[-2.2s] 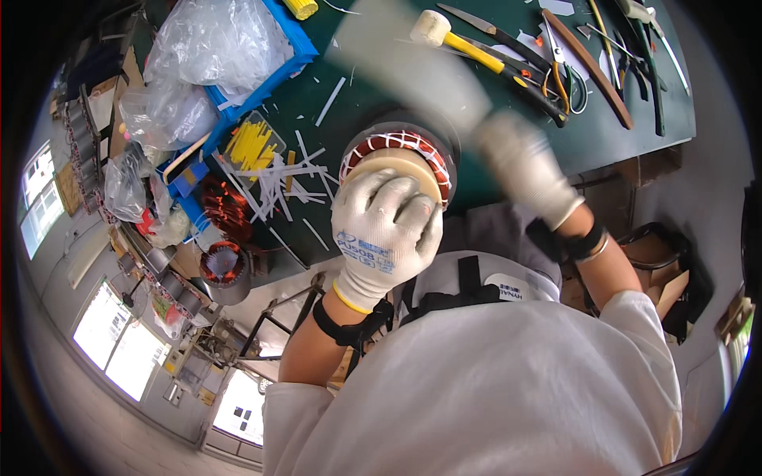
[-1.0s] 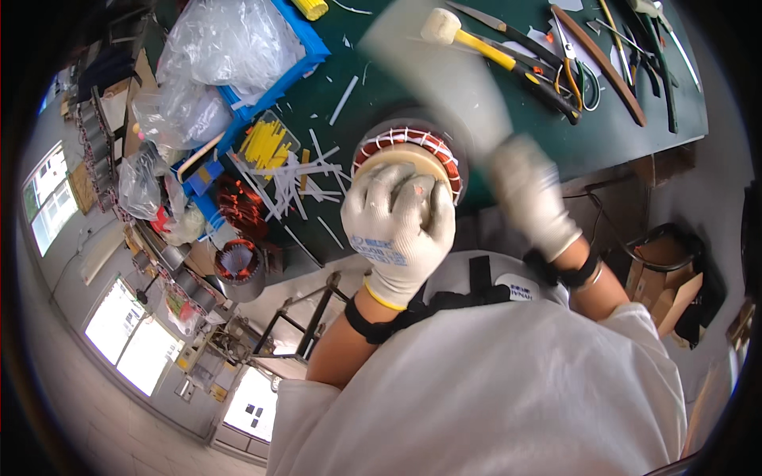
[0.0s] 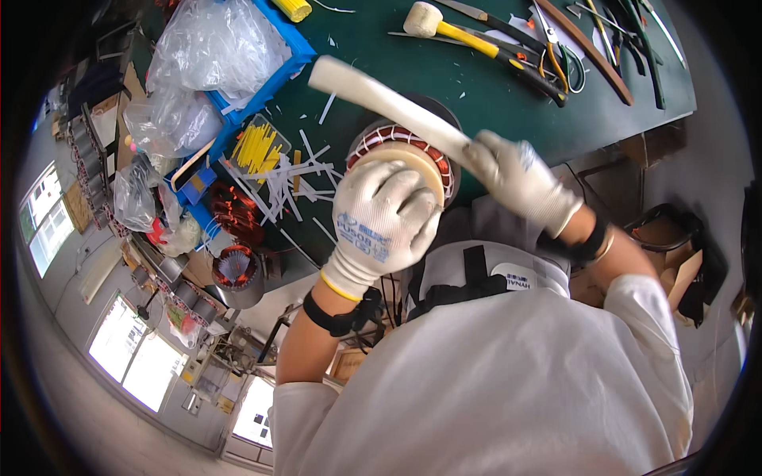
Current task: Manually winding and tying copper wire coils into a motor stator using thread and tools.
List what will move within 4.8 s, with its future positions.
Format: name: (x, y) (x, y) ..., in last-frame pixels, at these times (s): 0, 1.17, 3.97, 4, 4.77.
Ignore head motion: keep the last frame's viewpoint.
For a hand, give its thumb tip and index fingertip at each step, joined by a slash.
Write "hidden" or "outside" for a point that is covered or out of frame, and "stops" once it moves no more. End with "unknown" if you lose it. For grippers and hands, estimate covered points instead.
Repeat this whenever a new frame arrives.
long white plastic bar: (399, 109) (416, 103) (409, 108) (409, 91) (462, 54)
left hand: (435, 208)/(430, 197) (437, 203)/(425, 199) (432, 201)/(424, 198) (431, 196)/(420, 192) (445, 194)/(425, 198)
right hand: (474, 144)/(482, 144) (481, 140)/(483, 127) (493, 130)/(487, 129) (500, 124)/(495, 126) (491, 111)/(485, 113)

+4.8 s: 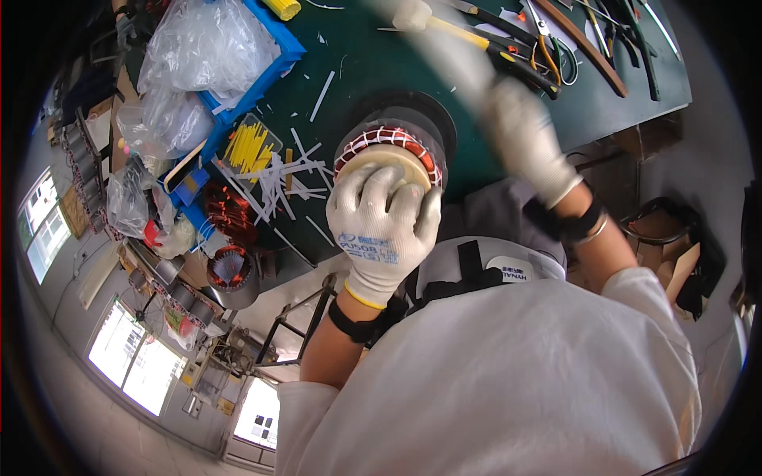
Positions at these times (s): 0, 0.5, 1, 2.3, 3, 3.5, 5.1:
copper-wound motor stator: (391, 155) (387, 158) (385, 159) (350, 197) (350, 197) (372, 176) (384, 169)
round beige shaping plug: (385, 173) (382, 176) (380, 174) (362, 199) outside outside outside
long white plastic bar: (444, 50) (377, 85) (377, 108) (540, 22) stops
yellow-handled scissors: (544, 38) (544, 38) (544, 38) (544, 38) (544, 38) (544, 38) (456, 163)
left hand: (431, 190)/(411, 194) (430, 214)/(416, 206) (414, 209)/(404, 200) outside (340, 190)/(334, 179) (360, 140)/(348, 129) (348, 165)/(333, 149)
right hand: (477, 105)/(472, 107) (454, 107)/(453, 98) (448, 125)/(451, 123) (401, 211)/(354, 151) outside (545, 31)/(544, 25) (452, 192)/(464, 169)

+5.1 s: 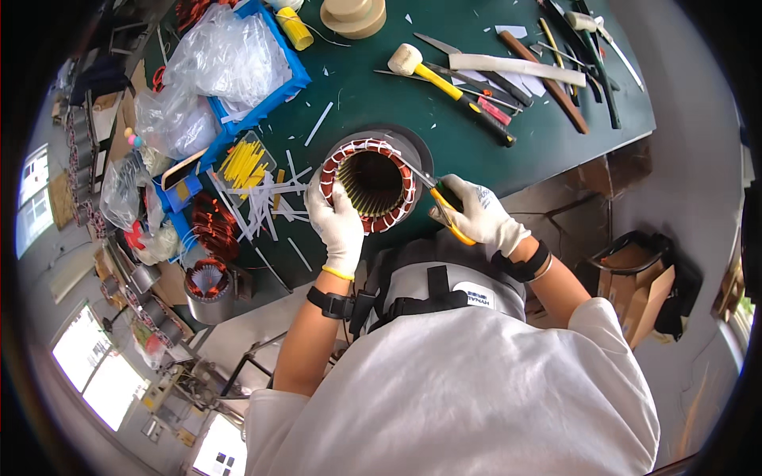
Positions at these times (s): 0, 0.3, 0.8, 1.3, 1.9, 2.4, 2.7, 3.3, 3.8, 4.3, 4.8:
copper-wound motor stator: (371, 183) (370, 183) (371, 183) (372, 184) (375, 183) (374, 184) (375, 182) (376, 183) (383, 182) (382, 182) (390, 181)
yellow-handled scissors: (433, 190) (431, 193) (445, 201) (414, 176) (434, 180) (429, 188) (457, 175) (442, 164) (430, 160) (476, 160) (406, 157)
left hand: (336, 184)/(325, 167) (336, 185)/(324, 167) (346, 181)/(316, 158) (345, 168)/(341, 147) (347, 170)/(345, 149) (344, 173)/(346, 149) (343, 172)/(345, 148) (347, 180)/(320, 168) (353, 166)/(337, 150) (315, 173)/(308, 164) (364, 184)/(334, 167)
right hand: (430, 212)/(441, 195) (426, 212)/(440, 196) (442, 216)/(467, 219) (422, 192)/(470, 198) (442, 195)/(479, 196) (438, 204)/(460, 199) (451, 202)/(465, 201) (442, 187)/(456, 158) (442, 177)/(474, 168) (471, 172)/(494, 178) (422, 165)/(453, 136)

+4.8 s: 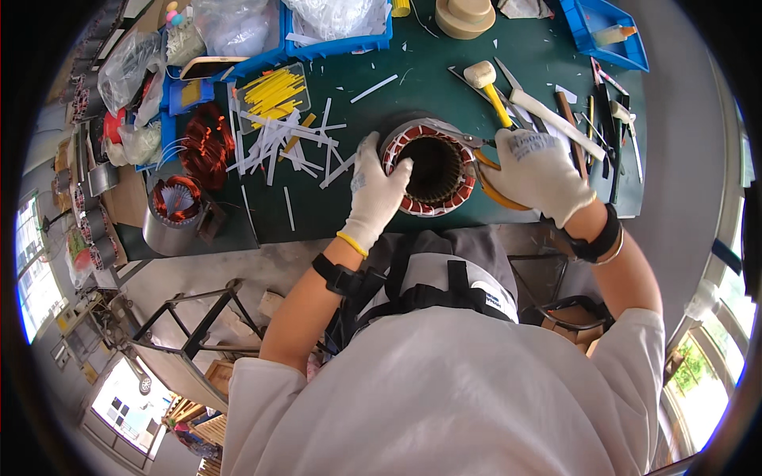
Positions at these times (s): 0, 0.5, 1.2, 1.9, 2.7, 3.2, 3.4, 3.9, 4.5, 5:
copper-wound motor stator: (429, 168) (430, 168) (417, 170) (431, 175) (420, 159) (412, 134) (418, 145) (413, 166) stops
yellow-handled scissors: (479, 151) (496, 151) (512, 160) (550, 150) stops
left hand: (401, 160)/(376, 133) (403, 153)/(391, 125) (372, 127)/(368, 111) (444, 160)/(445, 109) (453, 208)/(426, 197) (384, 98)/(376, 118) (339, 124)/(378, 129) (358, 158)/(352, 141) (391, 203)/(386, 167) (338, 300)/(343, 290)
right hand: (481, 164)/(511, 153) (489, 172)/(512, 160) (500, 162)/(502, 163) (508, 117)/(521, 92) (469, 196)/(466, 198) (464, 128)/(437, 127) (437, 125)/(447, 135) (428, 183)/(430, 173) (442, 220)/(437, 209) (458, 178)/(436, 151)

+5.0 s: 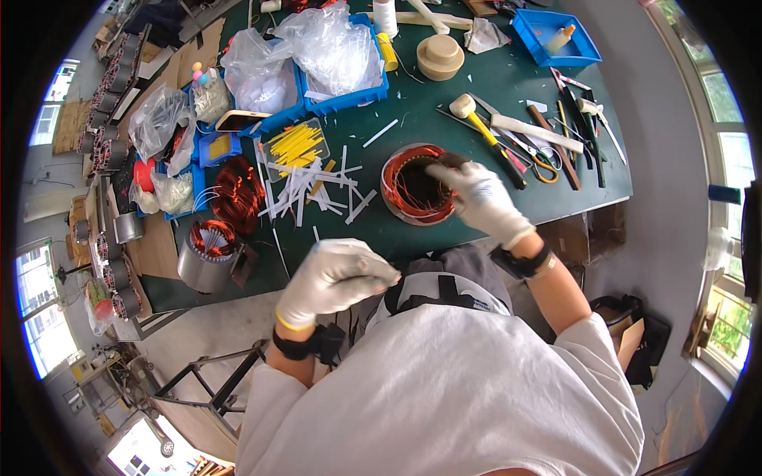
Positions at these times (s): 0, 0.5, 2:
left hand: (381, 274)/(383, 271) (395, 197)/(404, 194) (346, 217)/(327, 169)
right hand: (461, 188)/(439, 169) (521, 126)/(502, 120) (480, 194)/(490, 155)

